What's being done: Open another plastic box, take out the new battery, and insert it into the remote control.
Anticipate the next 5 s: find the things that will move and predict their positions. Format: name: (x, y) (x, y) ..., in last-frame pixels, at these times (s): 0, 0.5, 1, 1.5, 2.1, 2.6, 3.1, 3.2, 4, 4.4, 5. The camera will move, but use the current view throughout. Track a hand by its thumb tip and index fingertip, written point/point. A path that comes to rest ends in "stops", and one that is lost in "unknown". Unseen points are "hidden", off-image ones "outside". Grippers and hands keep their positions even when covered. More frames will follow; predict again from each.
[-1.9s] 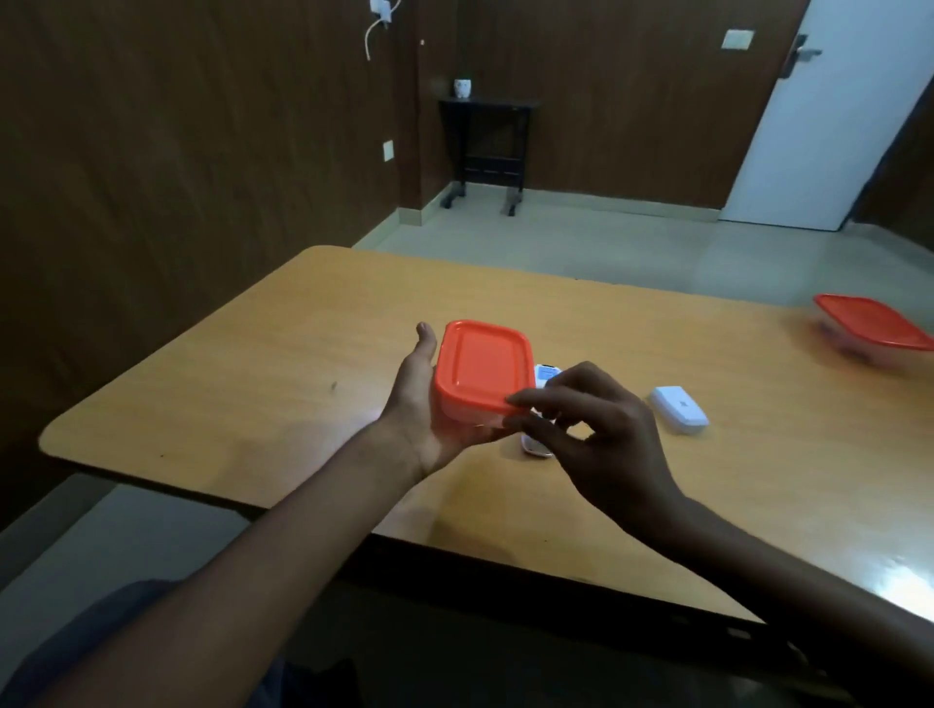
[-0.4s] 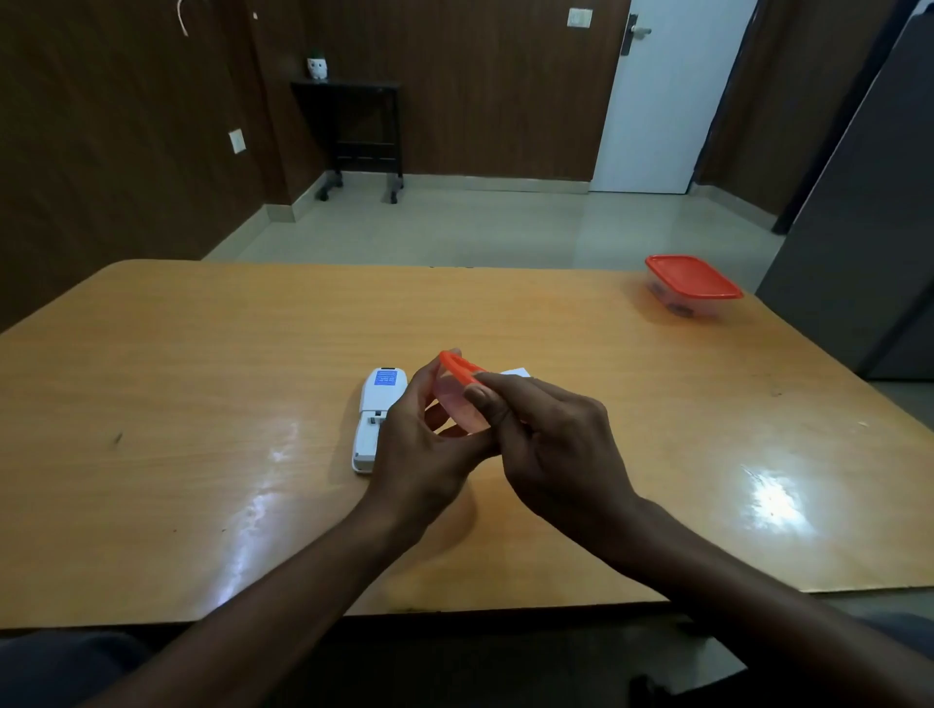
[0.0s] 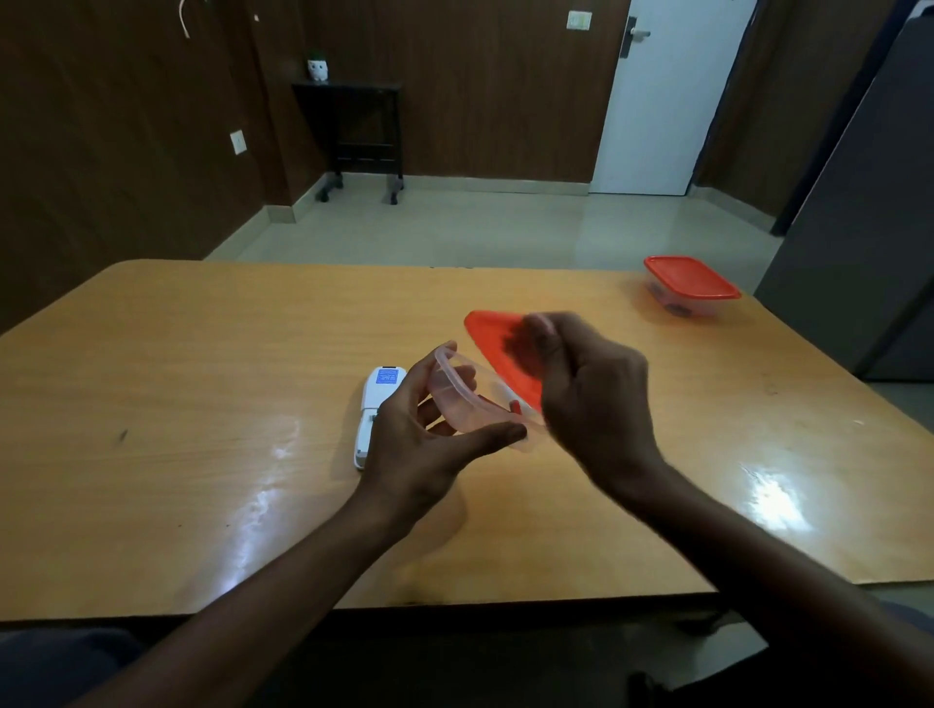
small red plastic lid: (504, 353) (568, 368) (554, 359) stops
small clear plastic box: (479, 400) (467, 387) (481, 420) (543, 457) (553, 463) stops
red battery: hidden (496, 383) (504, 423) (540, 421) (521, 415) (443, 449) (443, 449) (443, 449) hidden hidden (428, 451)
red battery: hidden (473, 385) (478, 417) (522, 435) (536, 445) (537, 452) (539, 458) (539, 458) (373, 433) stops
left hand: (514, 434)/(456, 348) (503, 413)/(426, 346) (515, 456)/(447, 378) (557, 501)/(507, 413) (501, 466)/(488, 412) (405, 462)/(364, 402) (394, 456)/(370, 422) (395, 457)/(371, 423) (384, 458)/(374, 431) (383, 461)/(378, 419) (387, 461)/(361, 408)
right hand: (540, 324)/(529, 323) (621, 336)/(622, 332) (585, 373)/(580, 374) (545, 416)/(546, 407) (521, 415)/(537, 414) (456, 419)/(465, 413) (541, 438)/(541, 445) (545, 438)/(544, 445) (379, 438)/(366, 430) (387, 443)/(398, 453) (427, 450)/(416, 433)

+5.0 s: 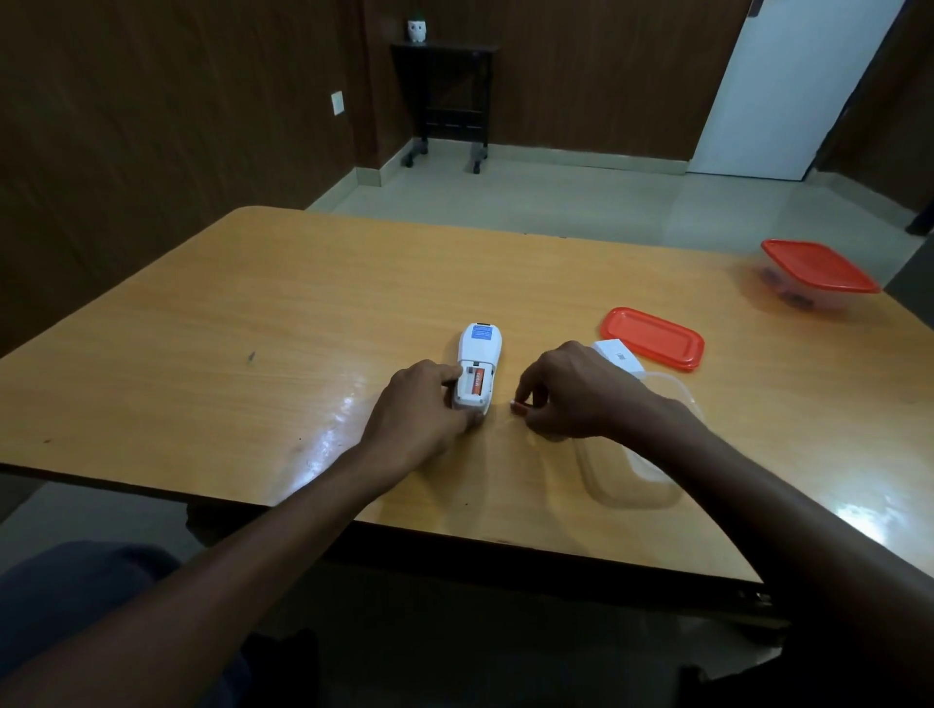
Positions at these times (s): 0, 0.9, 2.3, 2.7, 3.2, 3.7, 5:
white remote control: (477, 366) (472, 363) (478, 366) (473, 364) (475, 353) (499, 336) (511, 334)
white battery cover: (619, 358) (619, 358) (483, 378) (472, 381) (486, 372) (503, 369) hidden
red battery: (522, 407) (467, 384) hidden hidden hidden hidden hidden
left hand: (483, 410)/(460, 358) (475, 404)/(470, 364) (470, 387)/(482, 381) (430, 379)/(450, 367) (465, 359)/(481, 352) (490, 376)/(495, 323) (487, 346)/(485, 305)
right hand: (521, 406)/(510, 390) (468, 372)/(463, 369) (470, 368)/(488, 354) (455, 393)/(473, 369) (465, 386)/(479, 354) (500, 411)/(491, 336) (509, 392)/(540, 273)

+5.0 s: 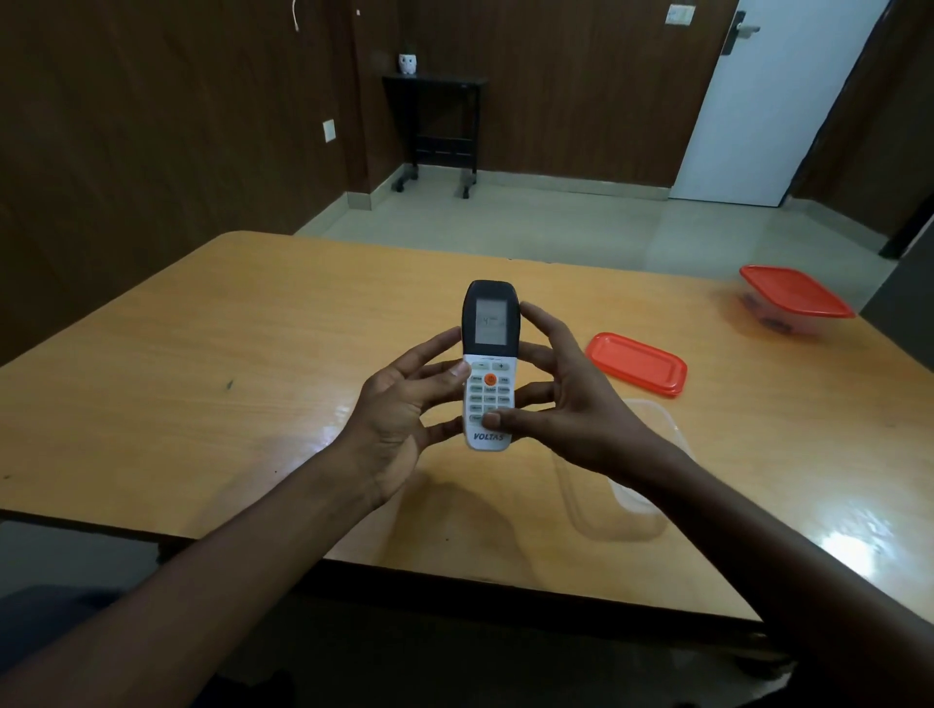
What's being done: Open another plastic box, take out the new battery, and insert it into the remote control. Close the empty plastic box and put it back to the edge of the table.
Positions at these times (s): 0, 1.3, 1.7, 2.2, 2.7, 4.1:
small red plastic lid: (636, 363) (636, 363) (636, 363) (628, 360) (640, 315) (656, 417)
small clear plastic box: (647, 454) (647, 454) (647, 454) (647, 454) (647, 454) (616, 421)
white remote control: (490, 365) (552, 344) (542, 334) (563, 330) stops
left hand: (468, 376)/(466, 334) (480, 422)/(474, 413) (483, 412)/(472, 407) (521, 419)/(509, 417) (563, 413)/(557, 394) (571, 411)/(564, 387)
right hand: (491, 422)/(521, 301) (531, 351)/(561, 343) (523, 339)/(559, 334) (632, 391)/(646, 359) (628, 334)/(649, 315) (660, 420)/(650, 389)

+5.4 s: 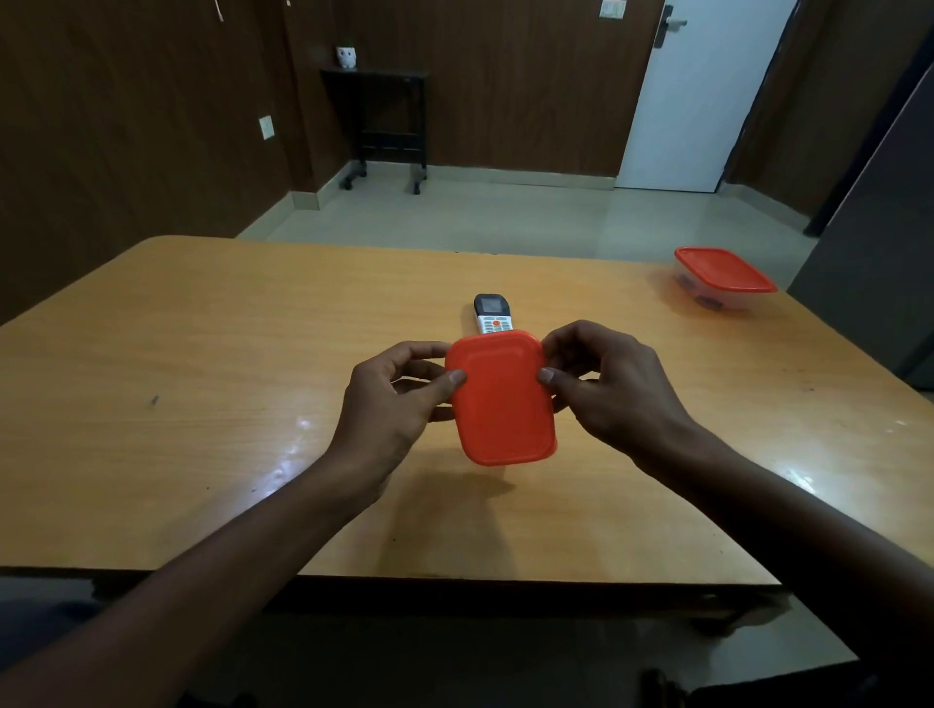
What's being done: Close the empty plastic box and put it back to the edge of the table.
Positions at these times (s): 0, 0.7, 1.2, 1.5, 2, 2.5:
small red plastic lid: (502, 397) (485, 377) (495, 364) (486, 376) (467, 376) (433, 378)
small clear plastic box: (502, 403) (485, 383) (495, 370) (486, 382) (469, 381) (440, 381)
left hand: (461, 374)/(455, 350) (441, 371)/(426, 363) (463, 368)/(444, 347) (456, 353)/(446, 352) (424, 343)/(427, 346) (394, 370)/(403, 369)
right hand: (543, 372)/(539, 352) (539, 389)/(540, 377) (530, 376)/(535, 349) (522, 350)/(516, 354) (502, 371)/(508, 346) (478, 394)/(489, 350)

